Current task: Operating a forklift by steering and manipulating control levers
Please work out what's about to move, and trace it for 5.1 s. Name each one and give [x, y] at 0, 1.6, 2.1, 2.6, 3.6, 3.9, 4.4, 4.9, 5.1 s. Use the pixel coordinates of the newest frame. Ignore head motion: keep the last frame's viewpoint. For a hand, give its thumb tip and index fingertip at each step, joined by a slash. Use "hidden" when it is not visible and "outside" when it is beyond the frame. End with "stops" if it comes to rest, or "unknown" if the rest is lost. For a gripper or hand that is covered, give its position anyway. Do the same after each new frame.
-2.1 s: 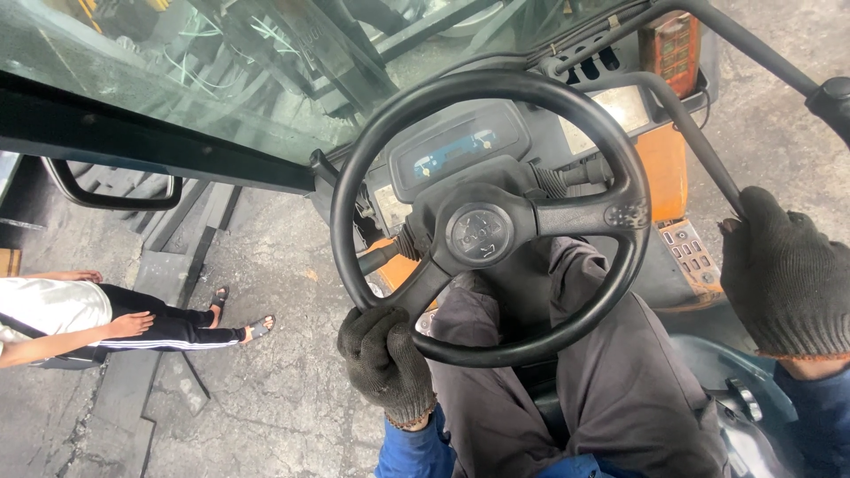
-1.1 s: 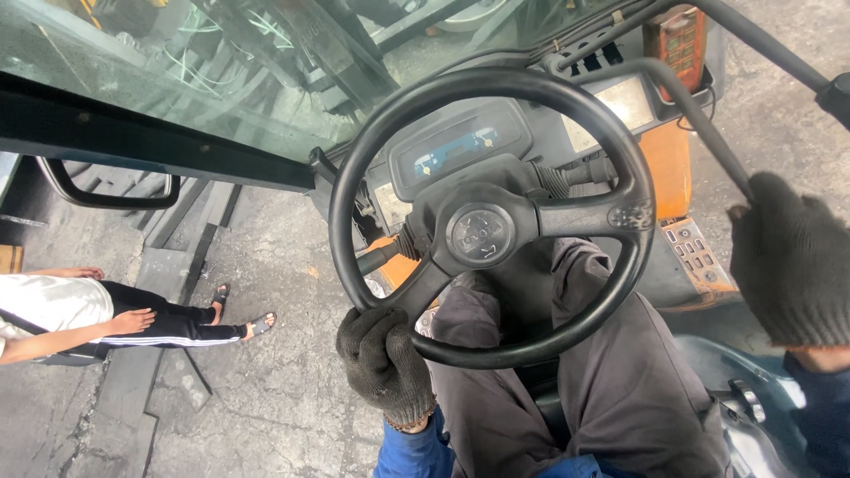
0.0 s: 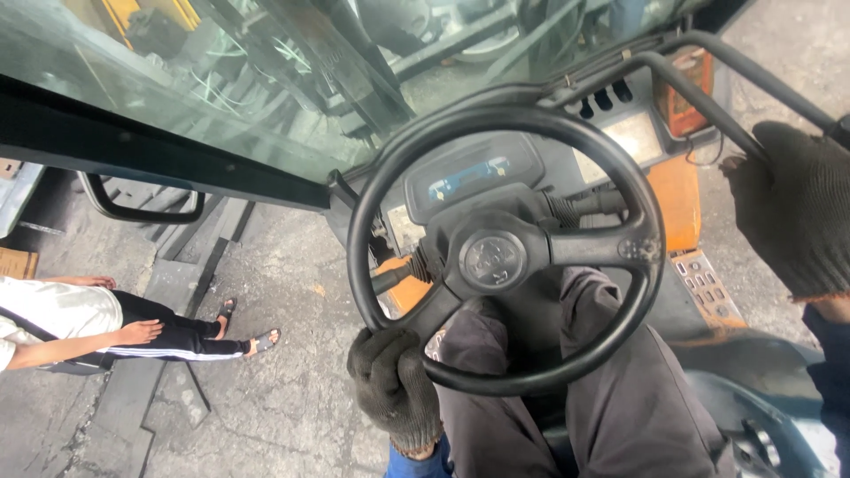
long bent hydraulic control lever: [705, 104] [723, 183] [717, 178] [706, 164] [654, 38] [660, 49] [678, 101] [690, 134] [708, 185]
right hand: [733, 161]/[770, 186] [771, 281]/[793, 253] [765, 271]/[777, 251] [753, 241]/[767, 224] [717, 33]/[732, 23] [716, 60]/[734, 45] [728, 162]/[739, 179] [740, 220]/[744, 217] [742, 287]/[761, 274]

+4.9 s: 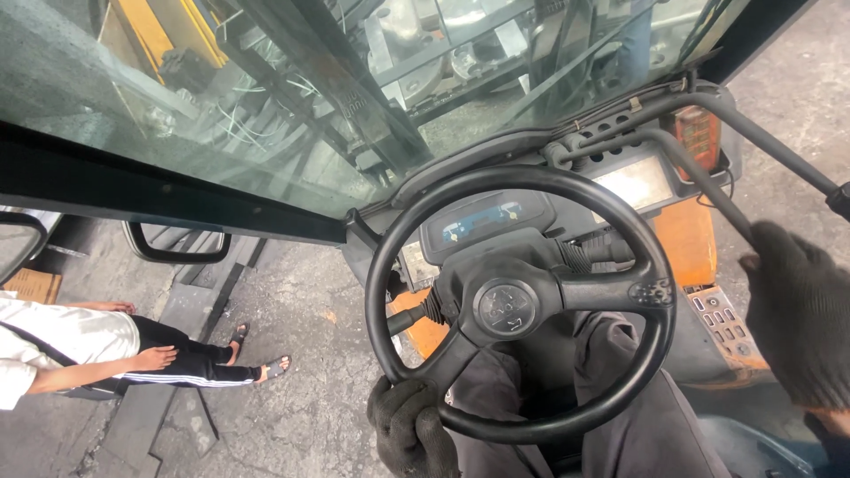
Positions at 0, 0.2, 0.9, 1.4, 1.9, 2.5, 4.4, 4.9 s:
long bent hydraulic control lever: [700, 175] [718, 224] [713, 223] [714, 223] [714, 220] [716, 224] [418, 308] [510, 254]
right hand: [752, 262]/[757, 260] [757, 328]/[776, 316] [762, 325]/[772, 320] [763, 327]/[776, 321] [766, 328]/[774, 320] [765, 329]/[776, 323] [474, 415]/[455, 363] [548, 355]/[547, 312]

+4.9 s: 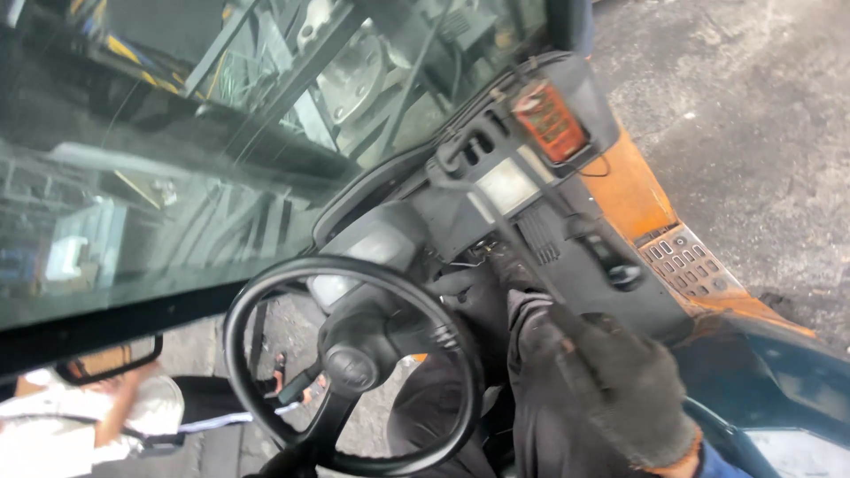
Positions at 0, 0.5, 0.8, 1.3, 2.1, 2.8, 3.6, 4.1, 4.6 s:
black steering wheel: hidden [468, 304] [516, 291] [529, 288] [527, 291] [521, 282] [516, 275] stops
long bent hydraulic control lever: [515, 246] [668, 215] [721, 213] [733, 208] [730, 212] [731, 206] [720, 202] stops
short black direction selector stalk: [297, 385] [297, 385] [297, 385] [297, 385] [297, 385] [297, 385] [376, 319] [399, 300] [403, 297]
right hand: [552, 348]/[552, 305] [721, 324]/[716, 289] [772, 317]/[767, 287] [788, 311]/[777, 285] [786, 316]/[774, 287] [790, 317]/[783, 280] [774, 309]/[772, 274] stops

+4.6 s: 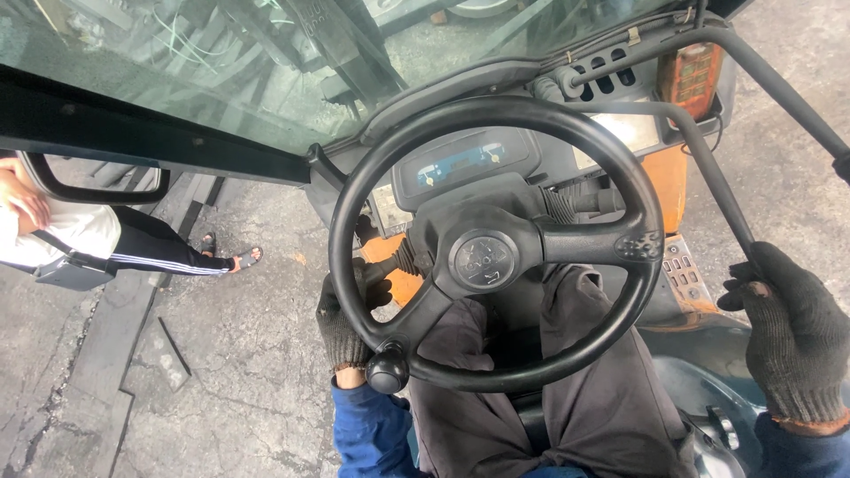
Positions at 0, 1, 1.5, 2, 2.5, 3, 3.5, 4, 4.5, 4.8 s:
long bent hydraulic control lever: [711, 170] [713, 173] [711, 172] [711, 170] [713, 169] [711, 167] [711, 164] [706, 157] [703, 150] [701, 118]
left hand: [328, 286]/[333, 275] [397, 343]/[380, 305] [396, 342]/[383, 306] [365, 286]/[355, 283] [392, 357]/[396, 347] [387, 354]/[400, 352] [391, 354]/[404, 353] [392, 354]/[403, 352] [317, 291]/[314, 252] [387, 111]/[396, 128]
right hand: [756, 286]/[755, 250] [757, 288]/[753, 256] [758, 285]/[756, 251] [755, 280]/[753, 245] [757, 278]/[753, 249] [757, 278]/[747, 246] [754, 276]/[743, 244] [757, 270]/[749, 241] [752, 253]/[744, 223] [755, 214]/[749, 188]

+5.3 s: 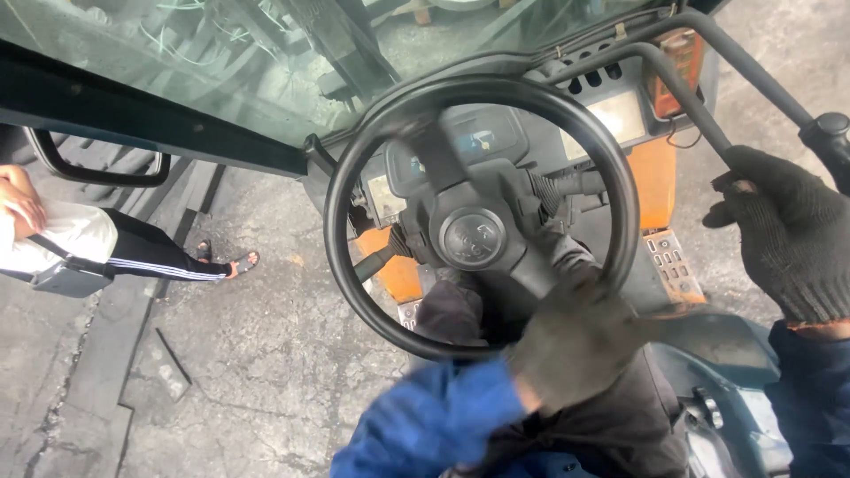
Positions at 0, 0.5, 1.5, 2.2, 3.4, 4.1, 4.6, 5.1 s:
long bent hydraulic control lever: [683, 93] [689, 126] [684, 136] [690, 35] [676, 19] [679, 15] [689, 30] [700, 30]
left hand: [626, 322]/[694, 317] [430, 329]/[434, 312] [443, 338]/[445, 324] [458, 344]/[463, 333] [458, 344]/[467, 330] [466, 344]/[475, 329] stops
right hand: [738, 180]/[730, 157] [729, 224]/[726, 189] [726, 242]/[726, 206] [759, 81]/[752, 70] [743, 52]/[727, 69] [741, 43]/[730, 57] [744, 48]/[727, 59] [749, 45]/[731, 64]

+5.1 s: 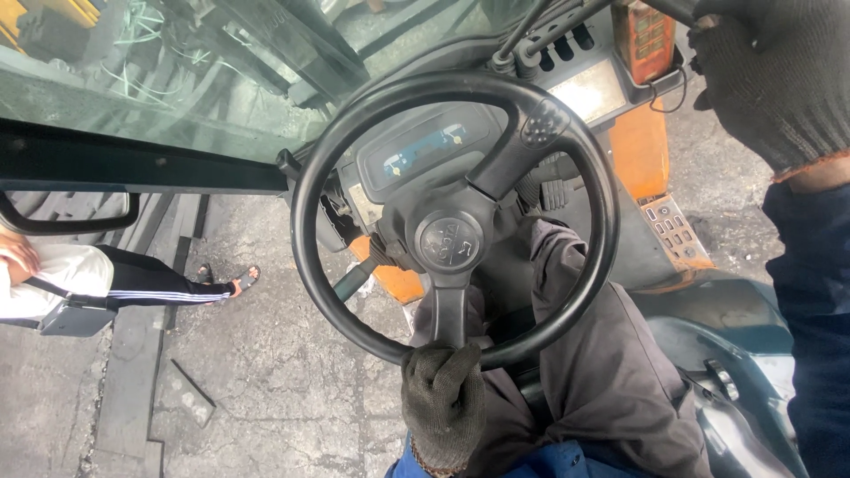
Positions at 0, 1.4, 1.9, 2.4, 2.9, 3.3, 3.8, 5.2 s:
long bent hydraulic control lever: [657, 3] [629, 2] [629, 13] [635, 20] [632, 19] [651, 72] [663, 134] [661, 135]
left hand: [470, 361]/[476, 350] [476, 361]/[477, 347] [480, 359]/[473, 348] [485, 366]/[475, 358] [480, 369]/[471, 360] [479, 374]/[470, 361] [473, 373]/[469, 368] [467, 380]/[469, 367]
right hand: [711, 11]/[696, 33] [700, 52]/[697, 41] [699, 61]/[698, 55] [715, 67]/[704, 68] [713, 68]/[704, 65] [722, 141]/[710, 124] [723, 235]/[725, 199] [721, 241]/[722, 203]

